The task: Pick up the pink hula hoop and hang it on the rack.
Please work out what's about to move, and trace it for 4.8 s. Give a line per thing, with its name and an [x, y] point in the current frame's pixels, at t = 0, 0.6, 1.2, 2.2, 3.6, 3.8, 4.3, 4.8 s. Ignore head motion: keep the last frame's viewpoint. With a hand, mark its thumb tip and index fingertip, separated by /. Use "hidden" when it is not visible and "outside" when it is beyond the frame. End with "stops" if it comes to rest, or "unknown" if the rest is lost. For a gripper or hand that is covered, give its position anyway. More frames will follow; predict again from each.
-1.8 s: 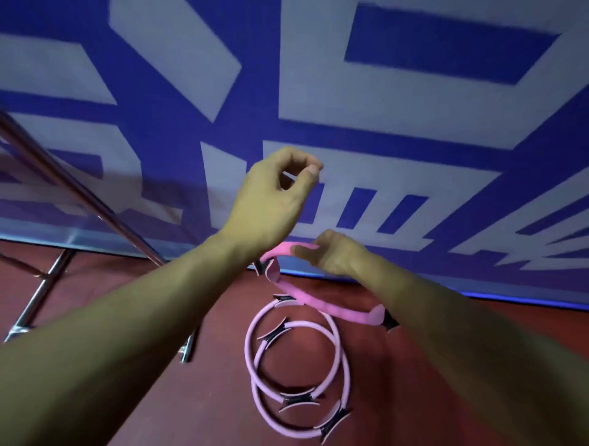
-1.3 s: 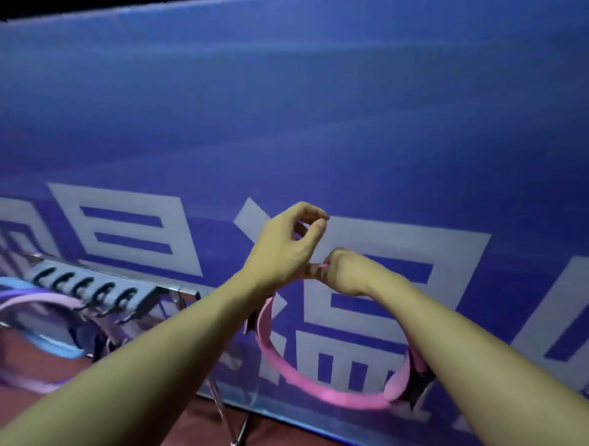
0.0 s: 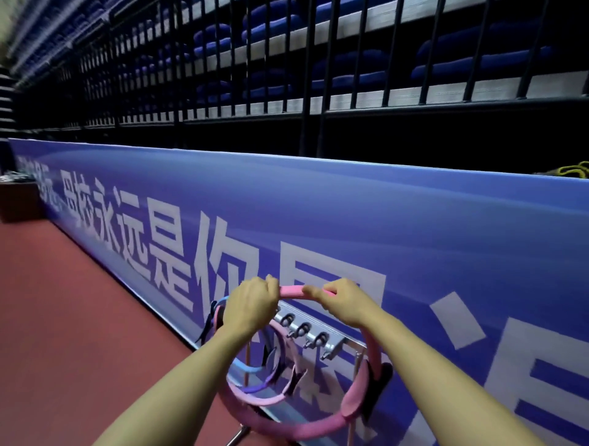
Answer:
hot pink ring: [299, 362] [272, 386] [267, 390] [266, 372] [268, 378] stops
left hand: [268, 288]/[267, 288] [242, 317]/[243, 322] [284, 321]/[279, 321] [289, 325]/[287, 324] [299, 301]/[305, 299] [307, 308]/[314, 306] [349, 348]/[358, 346] outside
right hand: [302, 286]/[332, 305] [301, 311]/[308, 339] [289, 315]/[293, 341] [298, 330]/[296, 331] [304, 306]/[310, 306] [309, 311]/[318, 312] [351, 359]/[362, 360] outside

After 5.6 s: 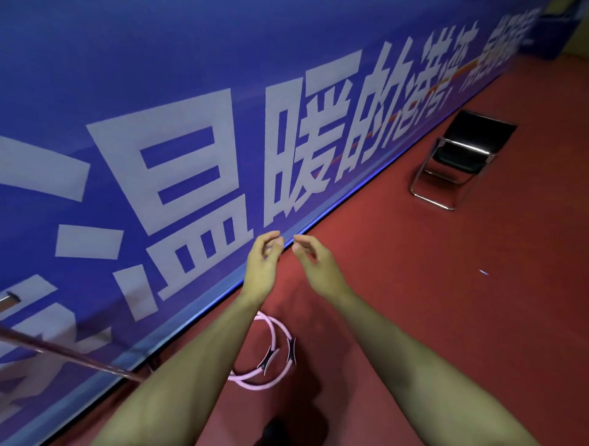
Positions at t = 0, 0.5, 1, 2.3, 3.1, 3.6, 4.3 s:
light pink ring: [243, 346] [243, 346] [243, 346] [243, 346] [240, 335] [224, 300] [202, 196]
left hand: [284, 239]/[283, 234] [242, 233]/[241, 231] [238, 245]/[234, 245] [241, 321]/[239, 318] [237, 304]/[236, 301] [224, 258]/[222, 254] [157, 132]/[157, 132]
right hand: [293, 247]/[292, 241] [254, 240]/[252, 235] [243, 249]/[238, 247] [257, 354]/[257, 349] [258, 344]/[258, 342] [234, 285]/[237, 285] [189, 123]/[217, 146]

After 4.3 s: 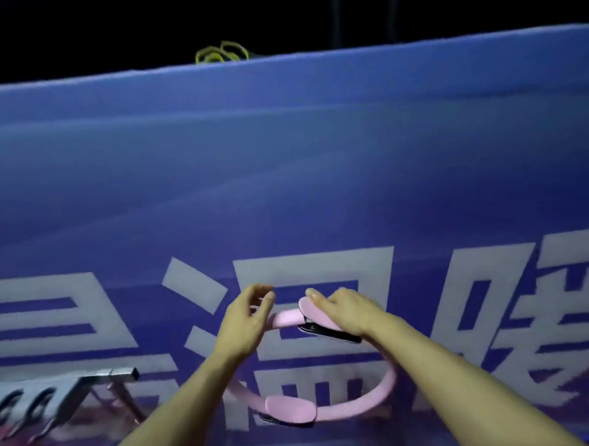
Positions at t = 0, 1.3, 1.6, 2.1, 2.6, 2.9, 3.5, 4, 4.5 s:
light pink ring: [310, 364] outside outside outside outside outside outside outside outside
left hand: [272, 294]/[274, 291] outside outside outside outside outside outside outside outside/[5, 367]
right hand: [307, 293]/[338, 323] outside outside outside outside outside [1, 441]/[17, 420] [7, 427]/[6, 431] outside/[12, 362]

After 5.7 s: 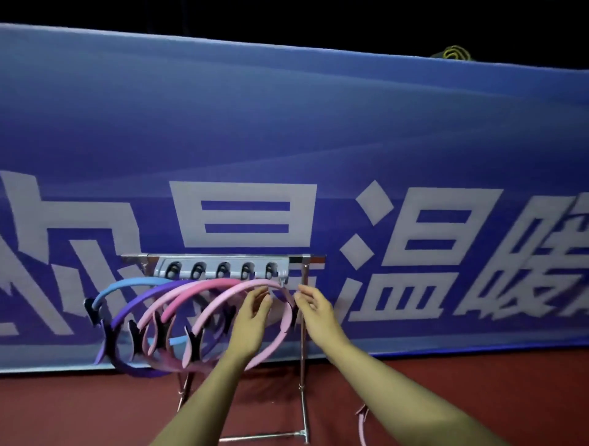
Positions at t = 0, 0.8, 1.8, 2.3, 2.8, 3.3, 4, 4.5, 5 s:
light pink ring: [391, 432] [391, 432] [391, 432] [391, 432] [391, 432] [391, 432] [396, 425] [407, 401] [434, 341]
left hand: [269, 299]/[270, 290] [421, 333]/[417, 323] [506, 310]/[501, 311] [466, 308]/[462, 309] [431, 349]/[425, 348] [383, 389]/[375, 389] [377, 408]/[364, 406] [387, 377]/[374, 366] [418, 316]/[411, 320]
right hand: [296, 294]/[295, 287] [471, 360]/[466, 349] [525, 326]/[518, 320] [476, 323]/[472, 318] [440, 359]/[438, 355] [406, 385]/[406, 380] [397, 399]/[395, 397] [403, 368]/[398, 366] [420, 316]/[413, 314]

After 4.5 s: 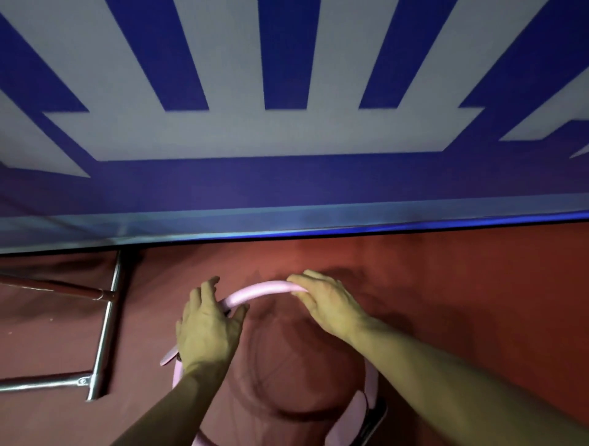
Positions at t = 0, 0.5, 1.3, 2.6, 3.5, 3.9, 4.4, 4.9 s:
light pink ring: [276, 377] outside hidden hidden hidden hidden hidden hidden
left hand: [248, 308]/[218, 283] [205, 60]/[98, 124] unknown
right hand: [296, 288]/[288, 279] [225, 64]/[176, 59] unknown

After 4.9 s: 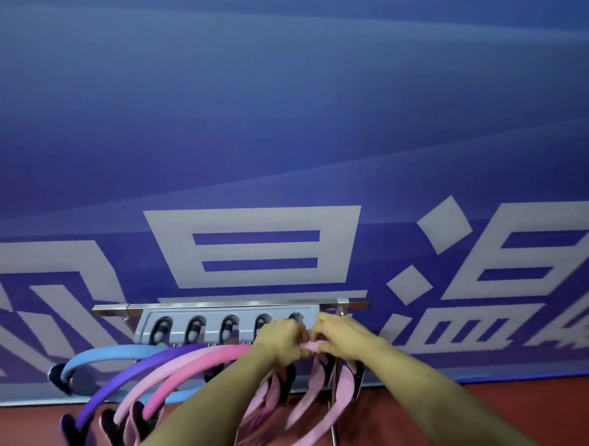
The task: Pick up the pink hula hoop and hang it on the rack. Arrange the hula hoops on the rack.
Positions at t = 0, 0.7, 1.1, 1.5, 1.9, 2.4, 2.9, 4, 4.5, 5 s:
light pink ring: [290, 403] [294, 403] [302, 402] [303, 399] [307, 392] stops
light blue ring: [133, 377] [133, 377] [133, 377] [133, 377] [133, 377] [133, 377] [133, 377] [117, 401] [139, 403] [124, 412]
purple ring: [152, 400] [152, 400] [152, 400] [152, 400] [152, 400] [152, 400] [152, 400] [159, 409] [168, 410] [170, 411]
left hand: [316, 349]/[303, 341] [310, 359]/[304, 344] [310, 363]/[302, 345] [305, 331]/[299, 332] [280, 357]/[271, 343] [202, 417]/[199, 400] [126, 385]/[128, 372] [134, 357]/[115, 356] [130, 357]/[115, 365] [145, 376]/[146, 362]
right hand: [318, 346]/[316, 341] [320, 353]/[314, 347] [325, 347]/[313, 345] [315, 338]/[311, 330] [301, 362]/[304, 337] [236, 414]/[240, 383] [160, 385]/[166, 361] [139, 367]/[153, 354] [140, 367]/[151, 353] [155, 363]/[159, 350]

